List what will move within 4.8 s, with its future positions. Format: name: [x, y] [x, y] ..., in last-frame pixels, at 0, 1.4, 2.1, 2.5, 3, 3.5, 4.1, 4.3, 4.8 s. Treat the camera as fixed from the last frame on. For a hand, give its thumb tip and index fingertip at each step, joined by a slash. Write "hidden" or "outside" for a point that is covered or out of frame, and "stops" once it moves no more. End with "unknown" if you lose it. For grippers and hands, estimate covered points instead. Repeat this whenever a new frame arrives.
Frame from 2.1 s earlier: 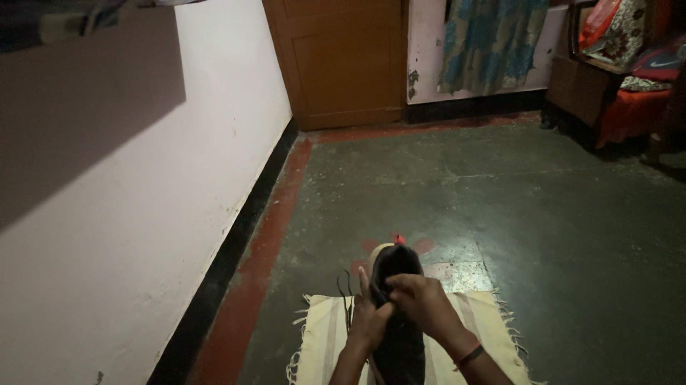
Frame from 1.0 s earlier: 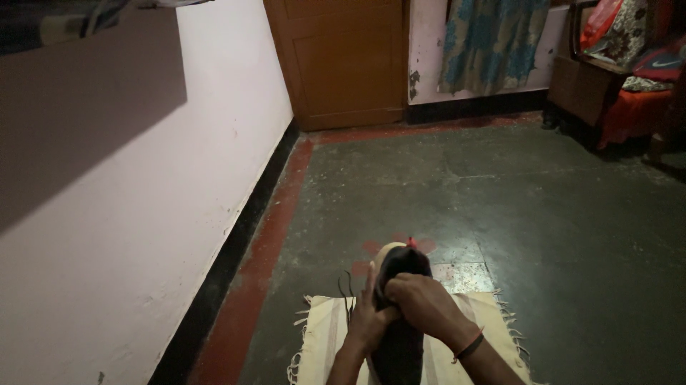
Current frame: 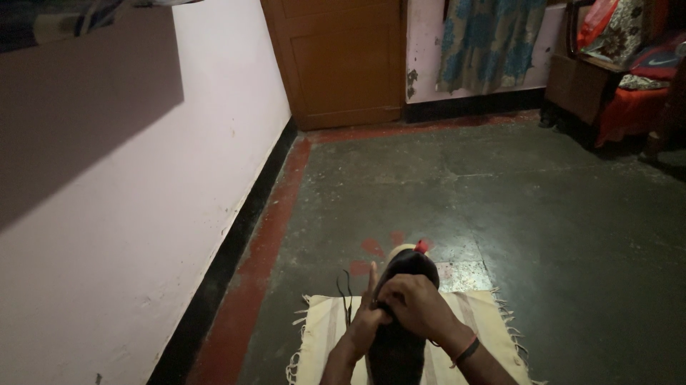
black sneaker: [401, 324] [395, 304] [400, 311] [401, 315] stops
black shoelace: hidden [421, 340] [421, 348] [419, 348] [420, 352] [409, 356] [409, 358] [409, 358] [413, 353]
left hand: [388, 315]/[370, 262] [397, 308]/[365, 260] [393, 301]/[388, 290] [385, 293]/[381, 284] [381, 292]/[381, 287] [383, 292]/[384, 287] [385, 292]/[386, 289] [386, 293]/[388, 287] [383, 288]/[385, 280]
right hand: [385, 297]/[384, 299] [396, 298]/[389, 275] [397, 294]/[394, 287] [394, 296]/[391, 277] [397, 292]/[403, 271] [395, 292]/[404, 270] [396, 294]/[405, 269] [397, 294]/[406, 268] [393, 293]/[393, 284]

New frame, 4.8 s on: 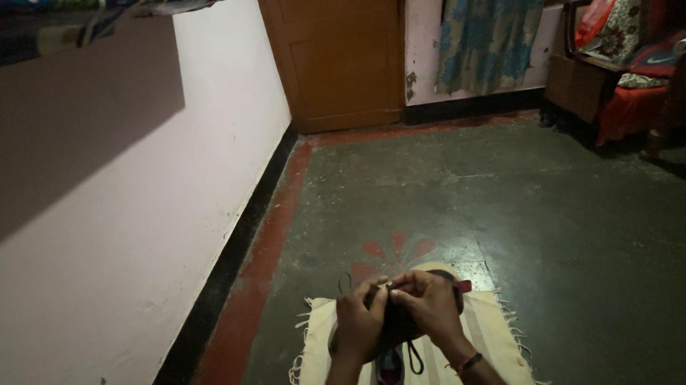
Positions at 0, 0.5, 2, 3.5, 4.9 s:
black sneaker: [398, 319] [401, 322] [398, 304] [409, 306] [405, 308]
black shoelace: [414, 354] [425, 353] [389, 285] [403, 291] [403, 295]
left hand: [383, 289]/[385, 282] [383, 285]/[384, 292] [378, 280]/[371, 285] [397, 309]/[388, 313] [404, 293]/[393, 289]
right hand: [393, 294]/[393, 285] [398, 298]/[396, 292] [418, 294]/[437, 270] [411, 319]/[416, 279] [409, 329]/[418, 279]

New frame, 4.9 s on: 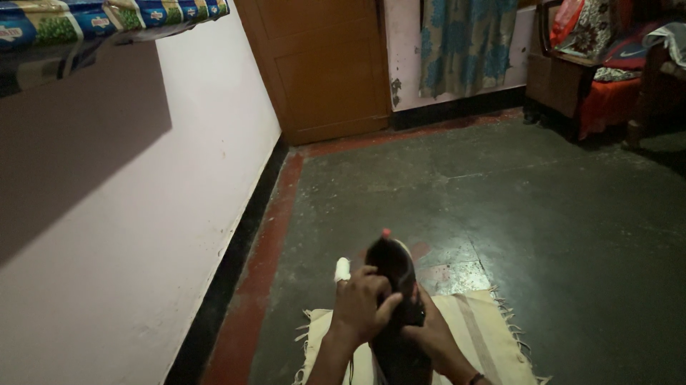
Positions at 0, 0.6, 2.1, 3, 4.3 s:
black sneaker: [399, 312] [397, 316] [396, 320] [397, 318] [425, 340]
black shoelace: [394, 299] [386, 298] [383, 309] hidden hidden
left hand: [396, 298]/[385, 295] [393, 291]/[385, 272] [377, 308]/[366, 306] [399, 316]/[367, 289] [404, 324]/[403, 318]
right hand: [404, 333]/[411, 283] [403, 335]/[407, 282] [405, 340]/[400, 296] [404, 335]/[407, 285] [434, 346]/[421, 305]

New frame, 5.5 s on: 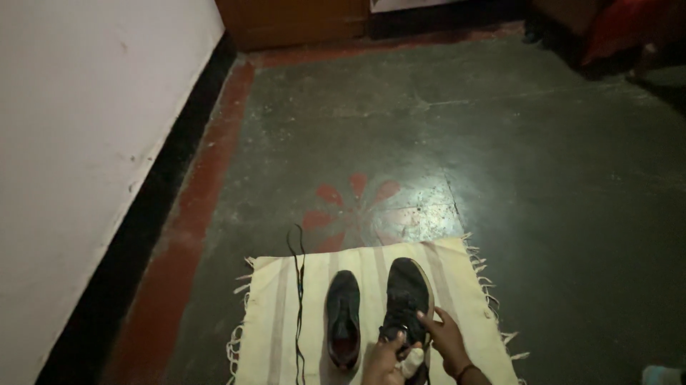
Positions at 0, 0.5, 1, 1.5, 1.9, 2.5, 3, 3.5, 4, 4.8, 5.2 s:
black sneaker: [406, 315] [399, 314] [400, 320] [397, 317] [397, 322] [417, 326] stops
black shoelace: [401, 315] [401, 315] [398, 334] [399, 339] [401, 347] [412, 357] [418, 358] [417, 361] [417, 342] [432, 354] [431, 358]
left hand: [402, 330]/[401, 328] [398, 333]/[396, 330] [399, 342]/[397, 347] [394, 346]/[398, 361] [395, 350]/[402, 355] [383, 345]/[377, 360] [387, 360]/[382, 338] [398, 372]/[392, 373] [424, 374]/[414, 370] [427, 358]/[428, 348] [424, 361]/[415, 361]
right hand: [418, 313]/[427, 307] [409, 324]/[414, 324] [409, 344]/[416, 334] [418, 355]/[417, 351] [421, 366]/[419, 357] [436, 327]/[439, 332] [452, 345]/[440, 324] [441, 374]/[445, 376] [419, 327]/[418, 319] [432, 367]/[441, 377] [436, 371]/[442, 380]

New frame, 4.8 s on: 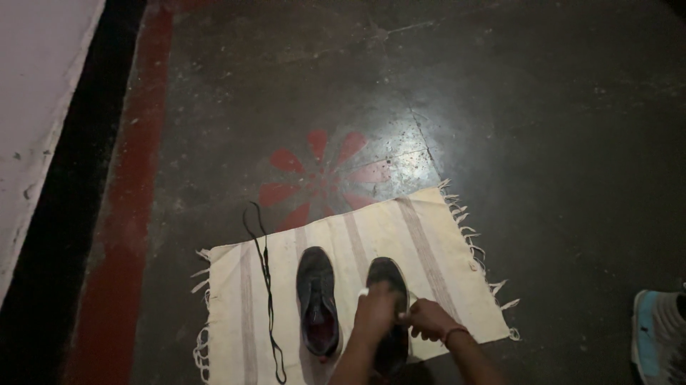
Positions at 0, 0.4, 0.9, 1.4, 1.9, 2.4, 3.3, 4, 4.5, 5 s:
black shoelace: [401, 310] [400, 313] [390, 306] [387, 307] [390, 317] [387, 320] [383, 316] [384, 311] [386, 313] [384, 300]
left hand: [396, 314]/[397, 304] [392, 315]/[383, 314] [385, 327]/[381, 323] [384, 317]/[384, 316] [353, 324]/[349, 312] [370, 328]/[366, 322] [384, 328]/[380, 326] [378, 321]/[378, 318] [369, 324]/[366, 325] [377, 322]/[385, 310]
right hand: [401, 319]/[409, 328] [404, 324]/[410, 332] [391, 319]/[394, 326] [393, 319]/[397, 313] [408, 325]/[418, 326] [401, 328]/[406, 329] [390, 329]/[385, 323] [383, 320]/[386, 315] [400, 317]/[401, 310] [393, 302]/[389, 281]

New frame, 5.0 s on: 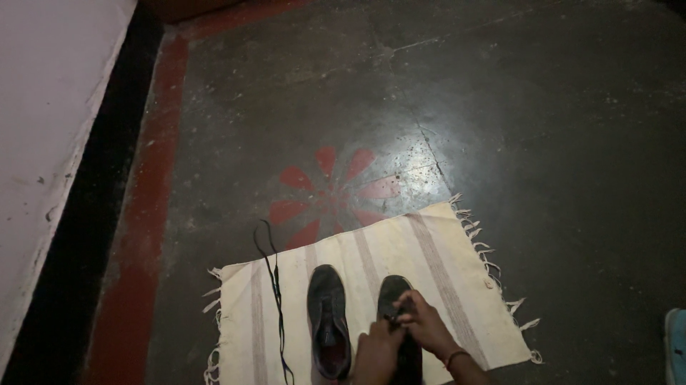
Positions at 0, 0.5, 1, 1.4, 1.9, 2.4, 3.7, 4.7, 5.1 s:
left hand: [391, 345]/[398, 332] [383, 335]/[382, 330] [385, 348]/[385, 333] [398, 348]/[400, 325] [396, 330]/[392, 328] [379, 363]/[373, 350] [392, 338]/[392, 341] [391, 340]/[393, 336] [386, 333]/[380, 341]
right hand: [407, 323]/[402, 301] [398, 348]/[392, 330] [404, 337]/[414, 336] [410, 338]/[408, 337] [394, 343]/[393, 334] [409, 344]/[410, 344] [403, 343]/[401, 342] [397, 336]/[400, 330] [403, 339]/[399, 321]

